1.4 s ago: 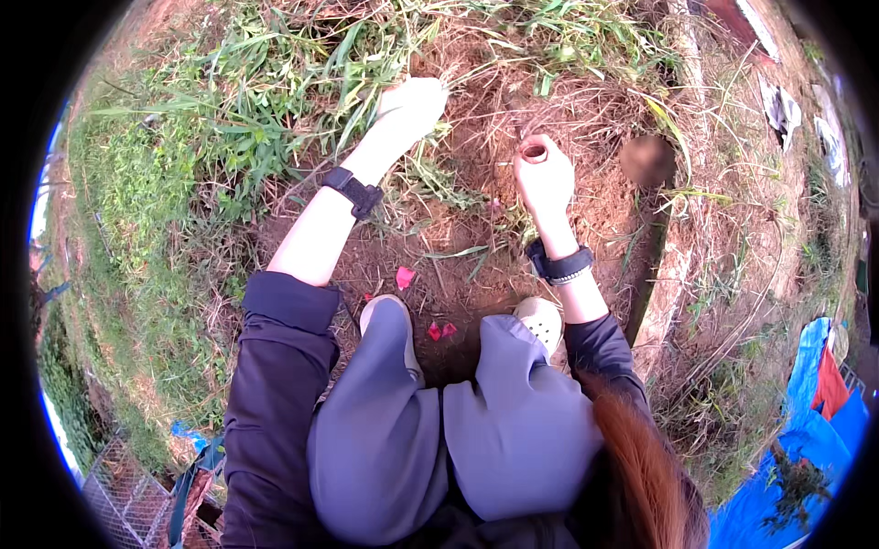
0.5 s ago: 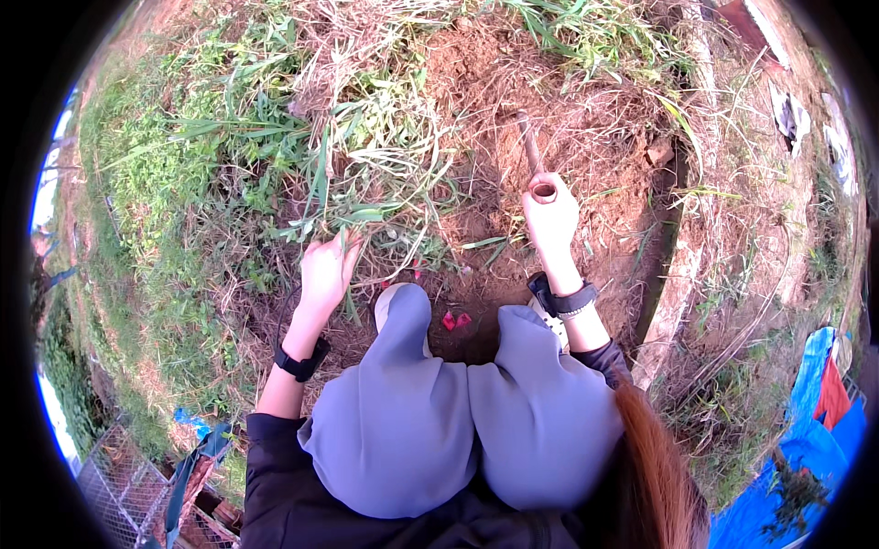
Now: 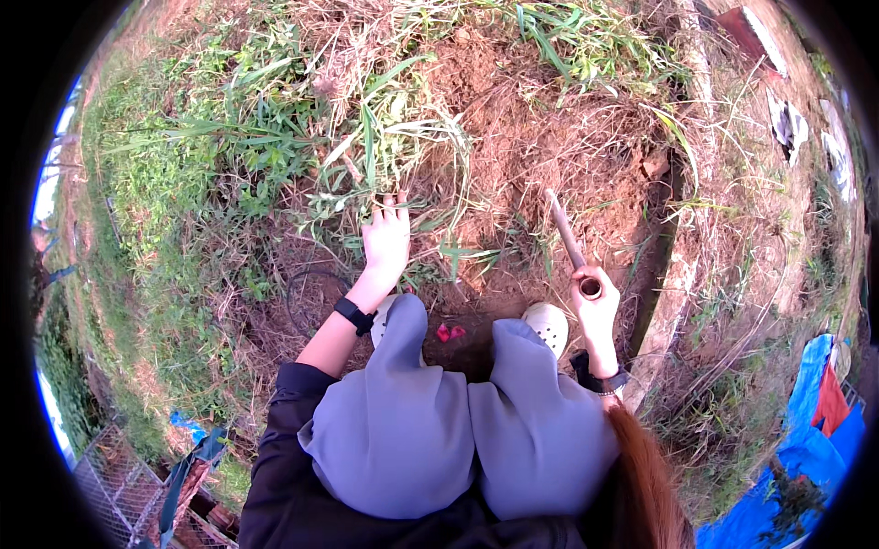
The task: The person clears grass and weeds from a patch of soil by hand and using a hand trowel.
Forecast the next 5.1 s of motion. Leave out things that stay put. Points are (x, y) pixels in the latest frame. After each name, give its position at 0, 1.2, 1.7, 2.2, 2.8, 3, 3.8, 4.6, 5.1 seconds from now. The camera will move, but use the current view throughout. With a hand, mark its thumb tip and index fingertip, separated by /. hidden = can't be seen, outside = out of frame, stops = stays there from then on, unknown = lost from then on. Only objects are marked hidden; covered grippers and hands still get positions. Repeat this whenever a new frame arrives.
hand trowel with tubular metal handle: (566, 231) (554, 231) (627, 260) (686, 287) (724, 400) (725, 440) (659, 191) (644, 191) (639, 165)
bunch of green grass and weeds: (391, 158) (442, 49) (825, 343) hidden hidden hidden hidden hidden hidden
bundle of dry stems and grass: hidden hidden hidden (642, 155) (642, 155) (642, 155) (615, 128) (630, 166) (621, 150)
left hand: (399, 234)/(398, 192) (416, 50)/(413, 45) (795, 321)/(807, 306) (557, 102)/(548, 69) (507, 133)/(500, 94) (500, 132)/(490, 92) (533, 101)/(512, 107) (540, 162)/(512, 169) (482, 172)/(468, 174)
right hand: (574, 282)/(578, 276) (560, 284)/(563, 274) (594, 334)/(596, 322) (678, 351)/(681, 348) (710, 424)/(705, 430) (711, 457)/(706, 462) (663, 229)/(665, 229) (626, 224)/(629, 225) (636, 195)/(639, 196)

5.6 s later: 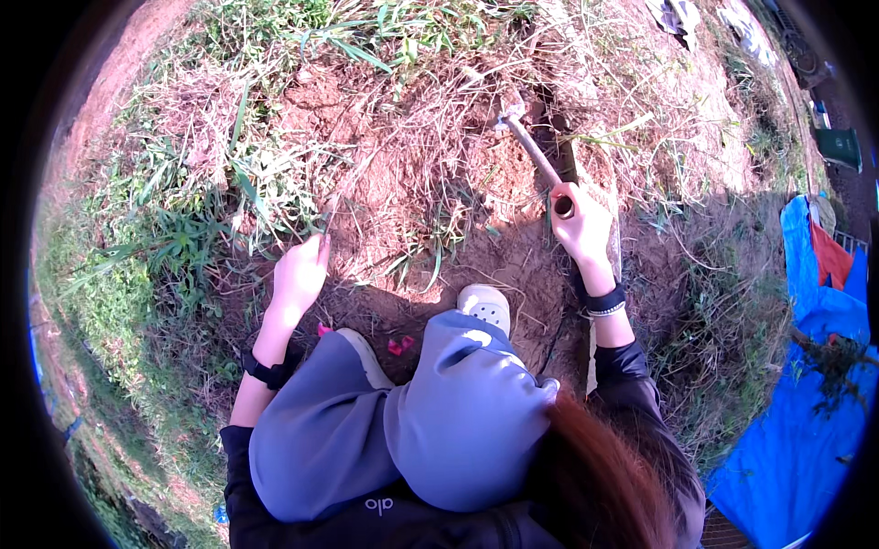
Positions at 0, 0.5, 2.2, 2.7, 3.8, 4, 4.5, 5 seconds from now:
hand trowel with tubular metal handle: (530, 148) (511, 75) (525, 142) (506, 172) (459, 56) (441, 54) (539, 85) outside
bundle of dry stems and grass: (354, 178) (355, 203) (412, 141) (284, 180) (258, 188) (265, 193) (264, 196) (282, 179)
left hand: (327, 240)/(321, 247) (344, 243)/(338, 247) (381, 177)/(381, 179) (260, 235)/(261, 221) (253, 250)/(263, 238) (273, 243)/(282, 234) (304, 232)/(304, 225) (316, 230)/(319, 218)
right hand: (555, 201)/(557, 195) (524, 101)/(529, 99) (534, 180)/(540, 178) (527, 214)/(530, 211) (462, 76)/(464, 72) (478, 78)/(467, 68) (595, 133)/(604, 103) (507, 7)/(515, 5)

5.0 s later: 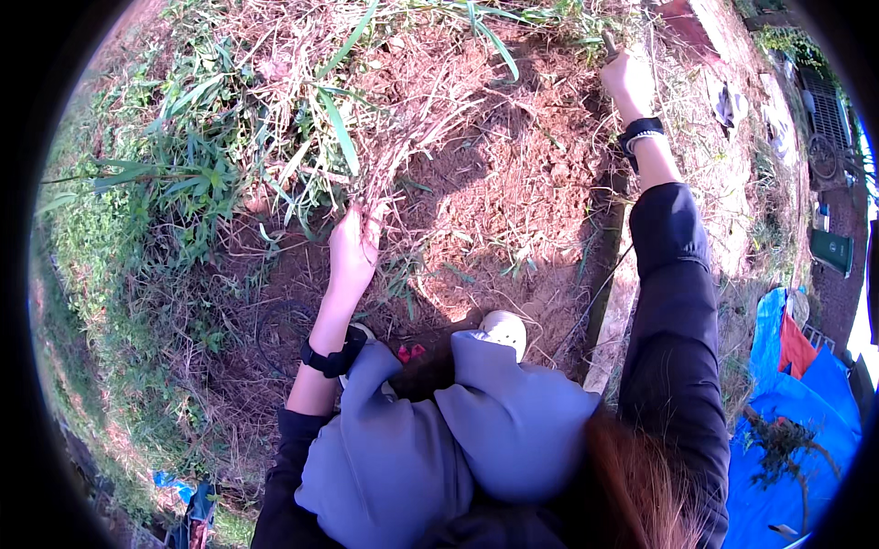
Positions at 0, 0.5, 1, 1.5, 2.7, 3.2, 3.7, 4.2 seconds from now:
hand trowel with tubular metal handle: (610, 44) (571, 99) (575, 143) (596, 225) (559, 93) (562, 92) (611, 66) (528, 129)
bundle of dry stems and grass: (391, 158) (412, 93) (495, 36) (467, 49) (330, 159) (348, 159) (335, 171) (343, 164)
left hand: (368, 216)/(372, 204) (414, 146)/(421, 136) (517, 59)/(457, 50) (448, 77)/(414, 72) (291, 242)/(287, 233) (314, 223)/(307, 218) (304, 232)/(301, 228) (320, 227)/(318, 224)
right hand: (613, 62)/(619, 62) (605, 157)/(593, 121) (582, 211)/(586, 174) (623, 288)/(629, 265) (565, 113)/(571, 113) (582, 127)/(582, 116) (617, 98)/(622, 91) (569, 191)/(558, 156)

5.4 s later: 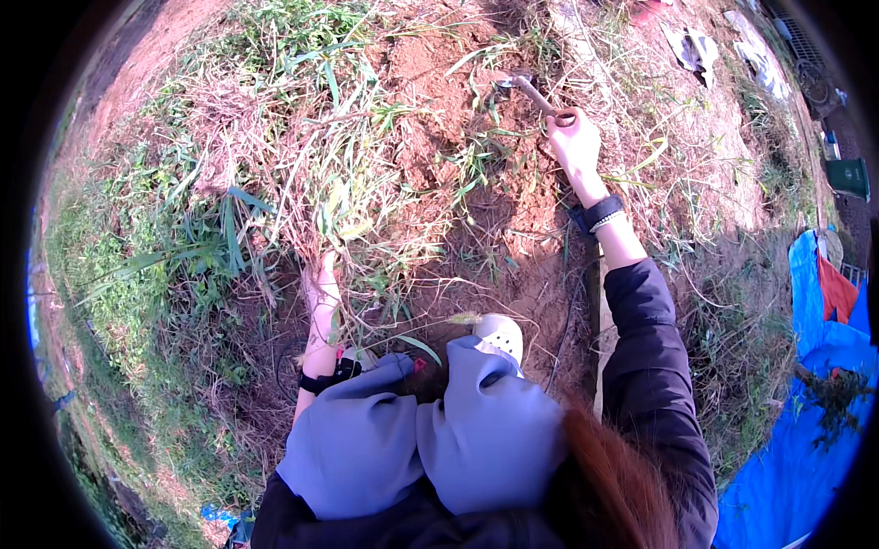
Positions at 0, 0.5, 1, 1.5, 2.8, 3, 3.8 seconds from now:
hand trowel with tubular metal handle: (533, 95) (537, 129) (515, 63) (549, 143) (482, 10) (456, 34) (576, 235)
bundle of dry stems and grass: (334, 192) (327, 201) (334, 205) (333, 209) (337, 206) (332, 217) (446, 162)
left hand: (326, 251)/(327, 247) (323, 256)/(325, 253) (328, 262)/(325, 260) (331, 262)/(330, 259) (341, 262)/(336, 258) (335, 270)/(333, 268) (444, 233)/(425, 206)
right hand: (548, 120)/(555, 120) (579, 151)/(582, 145) (530, 80)/(541, 84) (592, 167)/(594, 162) (504, 33)/(510, 27) (480, 59)/(479, 50) (610, 281)/(615, 268)

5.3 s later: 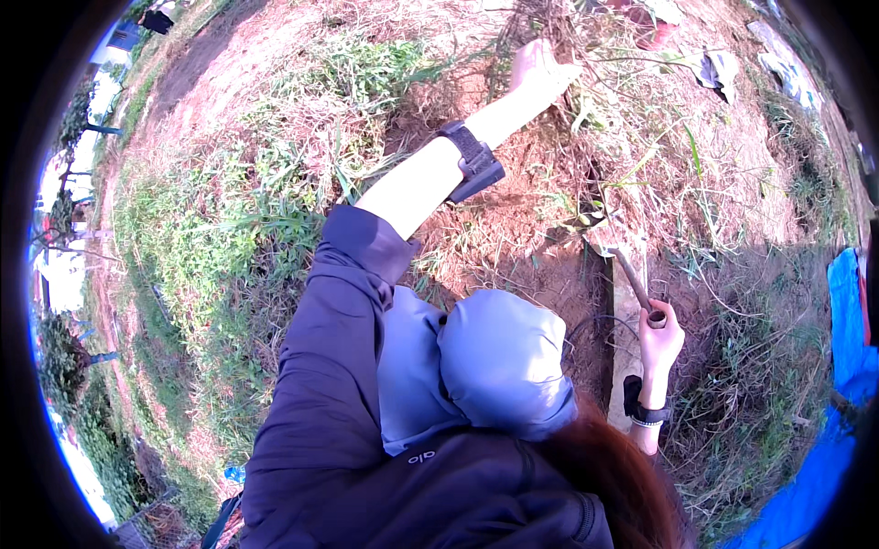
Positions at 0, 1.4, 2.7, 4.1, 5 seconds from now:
hand trowel with tubular metal handle: (629, 274) (749, 349) (592, 176) (593, 265) (655, 284)
left hand: (574, 76)/(548, 70) (472, 167)/(466, 171) (453, 172)/(451, 175) (475, 176)/(470, 178) (484, 178)/(480, 177)
right hand: (645, 311)/(654, 303) (743, 371)/(737, 378) (611, 211)/(619, 209) (612, 303)/(619, 300) (665, 333)/(672, 330)

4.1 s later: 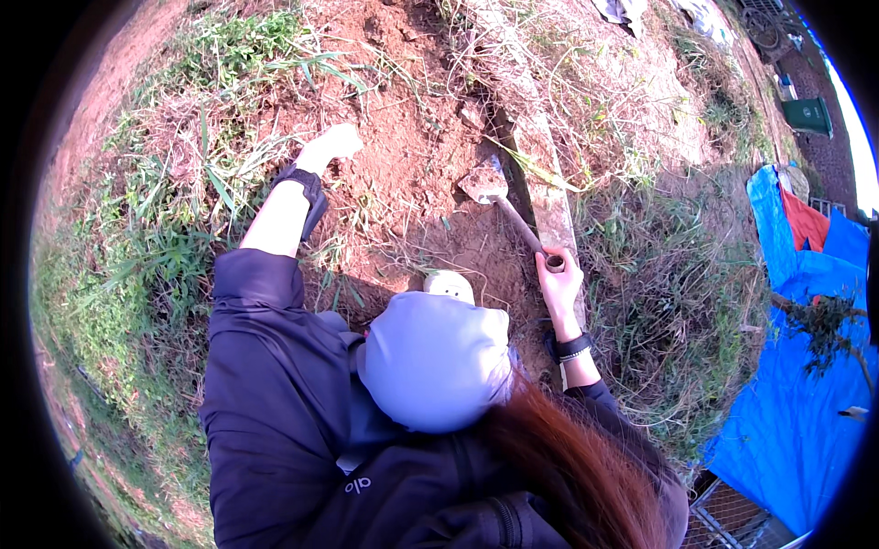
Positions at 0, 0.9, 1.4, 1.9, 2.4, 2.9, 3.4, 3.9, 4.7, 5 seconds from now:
hand trowel with tubular metal handle: (511, 215) (582, 225) (473, 165) (538, 248) (473, 214) (503, 255) (441, 222) (414, 222) (436, 232) (433, 230)
left hand: (360, 142)/(354, 145) (371, 142)/(366, 142) (374, 142)/(367, 138) (397, 145)/(390, 137) (370, 164)/(360, 147) (354, 211)/(359, 204) (343, 223)/(322, 180) (325, 245)/(329, 231) (307, 265)/(308, 241) (291, 231)/(255, 195)
right hand: (539, 252)/(546, 248) (603, 273)/(609, 269) (504, 196)/(511, 191) (568, 284)/(576, 279) (500, 253)/(509, 246) (533, 301)/(539, 293) (479, 262)/(486, 251) (450, 258)/(454, 248) (476, 269)/(480, 257) (474, 267)/(478, 254)

